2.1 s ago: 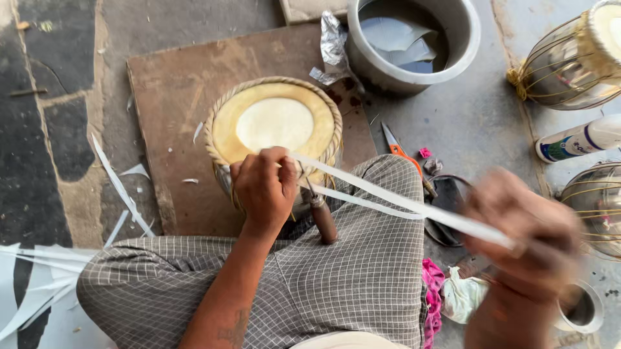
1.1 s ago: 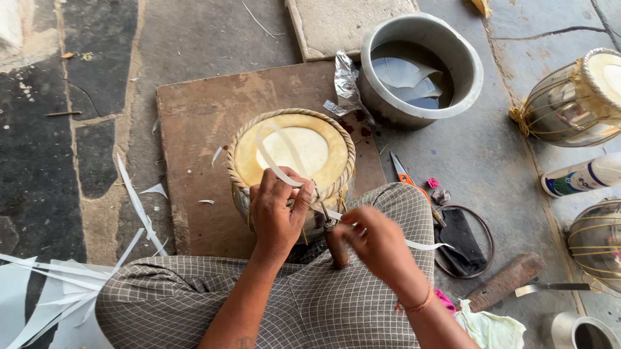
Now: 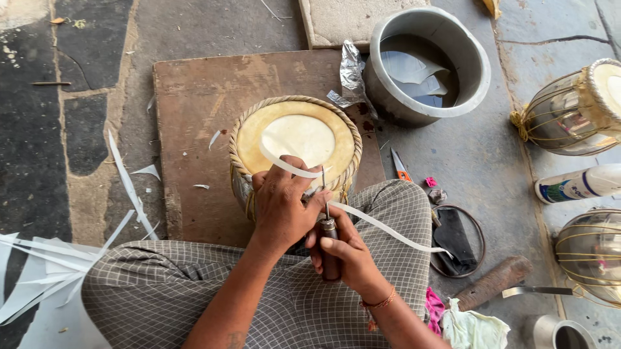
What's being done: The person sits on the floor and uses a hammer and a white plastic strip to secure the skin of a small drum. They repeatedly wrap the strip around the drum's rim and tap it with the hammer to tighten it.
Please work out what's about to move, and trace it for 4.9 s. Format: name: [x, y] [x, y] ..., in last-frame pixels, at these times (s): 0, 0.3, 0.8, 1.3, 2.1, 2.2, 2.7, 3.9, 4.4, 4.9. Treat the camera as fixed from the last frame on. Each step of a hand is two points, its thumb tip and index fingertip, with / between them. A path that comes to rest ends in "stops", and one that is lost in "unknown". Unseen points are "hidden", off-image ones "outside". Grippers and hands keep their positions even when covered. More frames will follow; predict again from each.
small drum with cream skin and braided rim: [295, 147] [295, 143] [295, 145] [301, 145] [299, 147] [301, 145] [300, 145] [292, 158] stops
awl with wooden handle: [329, 242] [374, 309] [349, 339] [349, 339] [349, 339] [349, 339] [349, 339] [419, 207] [328, 150] [311, 148]
white plastic strip: [388, 230] [388, 230] [343, 216] [369, 223] [348, 210] [342, 215] [326, 203] [346, 288] stops
white plastic strip: [272, 159] [344, 251] [341, 270] [337, 291] stops
left hand: [329, 192]/[319, 174] [329, 193]/[323, 181] [318, 198]/[316, 184] [324, 197]/[319, 191] [323, 201]/[322, 192] [323, 198]/[323, 191] [319, 196]/[310, 189] [306, 202]/[291, 204] [301, 197]/[295, 196] [292, 196]/[291, 191]
right hand: [321, 243]/[320, 210] [358, 316]/[358, 291] [339, 232]/[341, 228] [397, 252]/[394, 245] [361, 223]/[362, 221] [356, 226]/[354, 223] [326, 222]/[334, 218] [428, 212]/[422, 187] [343, 148]/[354, 120] [308, 137]/[322, 121]

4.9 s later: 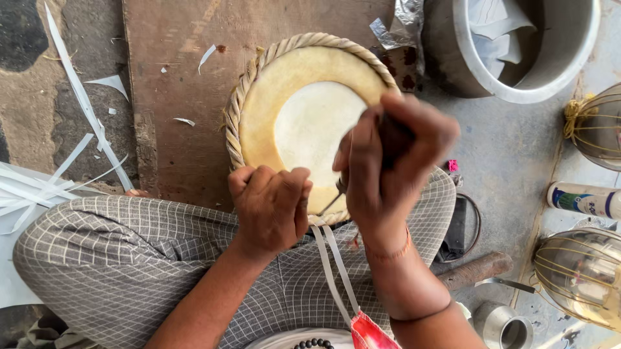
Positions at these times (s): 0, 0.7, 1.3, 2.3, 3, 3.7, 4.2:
awl with wooden handle: [369, 155] [335, 174] [342, 165] stops
white plastic strip: [330, 275] [330, 275] [294, 208] [297, 254] [268, 243] [270, 241] [261, 242]
left hand: [309, 182]/[308, 172] [301, 173]/[300, 165] [283, 218]/[290, 228] [306, 253]/[308, 242] [283, 202]/[279, 194] [279, 201]/[278, 194] [278, 199]/[279, 194]
right hand: [363, 128]/[393, 109] [346, 130]/[341, 113] [303, 270]/[301, 270] [326, 258]/[326, 248] [253, 291]/[256, 285] [252, 295]/[254, 293] [243, 307]/[259, 304]

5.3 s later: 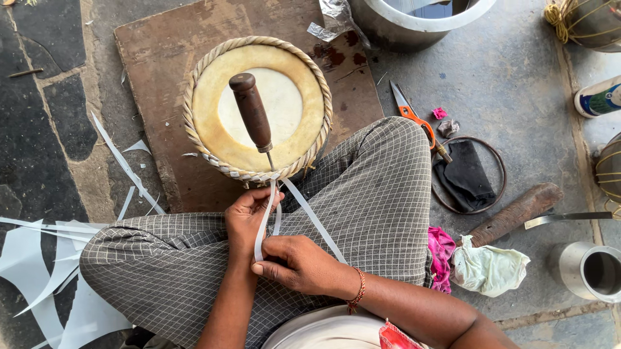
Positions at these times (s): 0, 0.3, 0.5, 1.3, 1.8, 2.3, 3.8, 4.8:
awl with wooden handle: [252, 115] [252, 115] [252, 115] [261, 118] [259, 102] [325, 291] [339, 283] [339, 283]
white plastic strip: [264, 223] [268, 222] [276, 221] [294, 223] [288, 226] [297, 215] [316, 75] [221, 124]
left hand: [278, 193]/[276, 185] [282, 190]/[280, 182] [282, 188]/[280, 183] [285, 188]/[273, 188] [288, 181]/[299, 169] [285, 177]/[276, 161] [291, 171]/[281, 155] [296, 177]/[289, 169]
right hand: [255, 272]/[273, 267] [258, 269]/[278, 265] [269, 276]/[288, 262] [241, 93]/[238, 80] [257, 36]/[252, 44] [314, 296]/[284, 289] [314, 87]/[313, 86] [295, 165]/[298, 155]

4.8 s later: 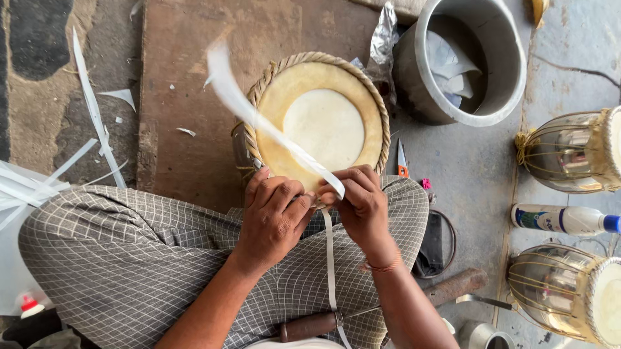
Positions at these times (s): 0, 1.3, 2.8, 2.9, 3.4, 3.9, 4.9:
awl with wooden handle: [312, 326] [486, 200] [355, 135] [354, 138] [347, 152] [350, 138] [350, 138]
white plastic strip: [331, 267] [331, 267] [331, 267] [331, 267] [331, 267] [331, 267] [305, 263]
white plastic strip: [272, 131] [360, 69] stops
left hand: [312, 207]/[310, 198] [322, 173]/[323, 160] [307, 184]/[310, 170] [307, 179]/[310, 165] [311, 160]/[314, 151] [316, 210]/[312, 190] [287, 205]/[291, 220]
right hand: [318, 196]/[325, 187] [486, 185]/[520, 155] [349, 104]/[353, 99] [348, 101]/[352, 96] [363, 106]/[350, 125] [318, 221]/[327, 221] [331, 262]/[325, 273]

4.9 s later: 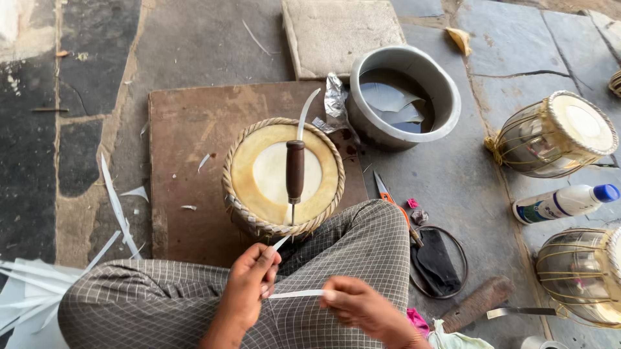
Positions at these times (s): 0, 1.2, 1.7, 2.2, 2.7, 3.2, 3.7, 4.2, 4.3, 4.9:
awl with wooden handle: [295, 174] [295, 174] [295, 174] [295, 174] [295, 174] [292, 175] [306, 135] [303, 342] outside outside
white plastic strip: [296, 294] [272, 276] [271, 281] [271, 281] [278, 278] [289, 276] [302, 270] [285, 252] [285, 252] [344, 146]
left hand: [272, 247]/[280, 260] [273, 263]/[272, 258] [275, 244]/[272, 242] [280, 245]/[275, 244] [281, 242]/[279, 239] [294, 235]/[279, 231] [290, 241]/[304, 234] [292, 234]/[291, 226] [291, 227]/[293, 220] [289, 227]/[295, 221]
right hand: [328, 293]/[326, 307] [269, 298]/[271, 302] [262, 318]/[266, 322] [261, 317]/[265, 323] [283, 299]/[291, 289] [279, 158]/[281, 135] [328, 115]/[309, 120] [320, 330]/[294, 312] [333, 241]/[322, 241] [352, 104]/[351, 108]

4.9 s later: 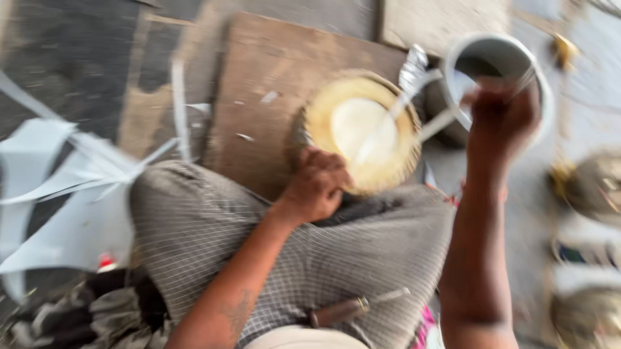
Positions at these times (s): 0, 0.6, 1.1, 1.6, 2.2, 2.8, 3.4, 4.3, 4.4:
awl with wooden handle: [342, 311] [340, 321] [451, 157] [417, 150] [428, 250] [385, 261] [348, 242] stops
white plastic strip: [439, 122] [381, 101] [381, 101] [381, 101] [381, 101] [381, 101] [381, 101] [382, 84] [384, 92]
left hand: [347, 187]/[356, 183] [350, 203]/[356, 192] [351, 210]/[355, 197] [359, 212]/[358, 202] [353, 215]/[356, 203] [352, 209]/[349, 195] [360, 157]/[359, 147] [361, 141]/[356, 138] [367, 146]/[360, 146]
right hand: [453, 83]/[449, 87] [336, 335]/[324, 320] [471, 143]/[494, 129] [424, 133]/[452, 123] [419, 266]/[407, 230] [379, 270]/[384, 242] [357, 234]/[353, 213] [353, 230]/[346, 208] [352, 232]/[348, 209]

